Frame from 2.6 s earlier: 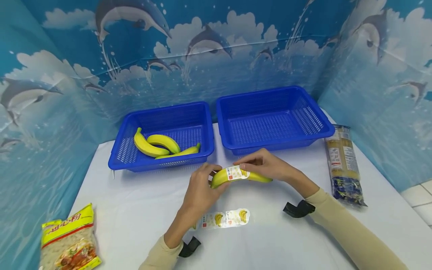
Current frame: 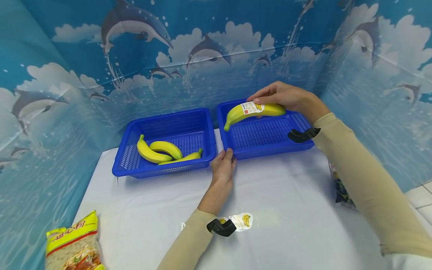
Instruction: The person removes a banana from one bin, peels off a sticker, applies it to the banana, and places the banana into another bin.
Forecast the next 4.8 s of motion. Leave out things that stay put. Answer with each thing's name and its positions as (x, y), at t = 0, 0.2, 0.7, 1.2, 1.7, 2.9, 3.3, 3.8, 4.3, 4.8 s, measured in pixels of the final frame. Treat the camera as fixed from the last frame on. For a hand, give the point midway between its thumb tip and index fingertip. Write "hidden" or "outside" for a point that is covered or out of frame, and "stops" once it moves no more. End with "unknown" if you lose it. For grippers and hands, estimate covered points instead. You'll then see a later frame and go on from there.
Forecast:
yellow banana with sticker: (254, 110) (250, 108) (247, 105) (250, 116) (250, 122) stops
right hand: (258, 101) (256, 100) (255, 98) (257, 109) (259, 116) (255, 119) (254, 120) (254, 121) (248, 118) (234, 126)

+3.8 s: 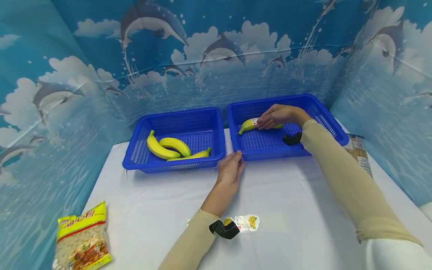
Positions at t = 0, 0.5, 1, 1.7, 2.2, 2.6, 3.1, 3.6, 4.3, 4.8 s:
left hand: (248, 152) (250, 164) (226, 159) (164, 147) (126, 151) (123, 160) (129, 162) stops
right hand: (265, 122) (259, 119) (246, 127) (226, 148) (222, 154) (220, 155) (221, 155) (220, 155) (204, 144) (187, 128)

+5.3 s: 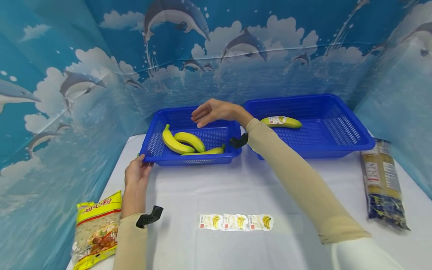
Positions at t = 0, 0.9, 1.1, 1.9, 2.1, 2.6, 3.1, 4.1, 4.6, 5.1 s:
plain yellow banana: (191, 139) (191, 139) (191, 139) (190, 138) (190, 138) (191, 139) (192, 137) (193, 123) (195, 122) (204, 121)
right hand: (201, 120) (204, 130) (203, 131) (200, 138) (199, 139) (201, 136) (200, 135) (203, 120) (205, 117) (216, 115)

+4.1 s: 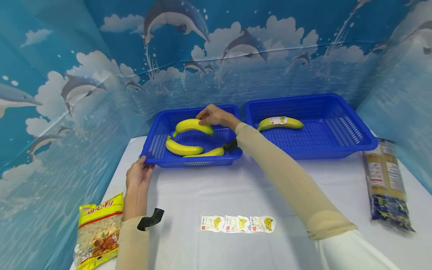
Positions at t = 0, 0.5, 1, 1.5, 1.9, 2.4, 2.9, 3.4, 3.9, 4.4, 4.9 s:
plain yellow banana: (193, 124) (195, 123) (204, 122) (212, 123) (218, 126) (227, 132) (232, 141) (239, 149) (248, 163) (255, 176) (258, 184)
right hand: (204, 121) (206, 118) (217, 116) (224, 116) (231, 119) (239, 125) (246, 133) (254, 142) (263, 156) (270, 170) (271, 177)

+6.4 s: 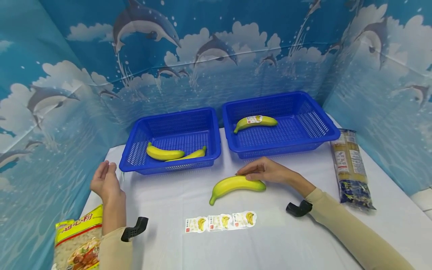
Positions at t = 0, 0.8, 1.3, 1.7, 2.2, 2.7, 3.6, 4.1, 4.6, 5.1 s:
left hand: (115, 161) (193, 159) (233, 184) (243, 202) (245, 216) (244, 219) (244, 221) (241, 228) stops

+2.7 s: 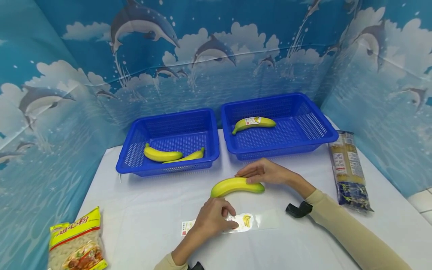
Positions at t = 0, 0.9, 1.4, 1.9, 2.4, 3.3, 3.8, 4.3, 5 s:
strip of banana stickers: (231, 224) (230, 227) (231, 229) (231, 229) (230, 226) (232, 223) (233, 207) (235, 204) (237, 203)
left hand: (243, 221) (243, 223) (240, 230) (240, 230) (240, 229) (243, 223) (246, 206) (241, 199) (242, 198)

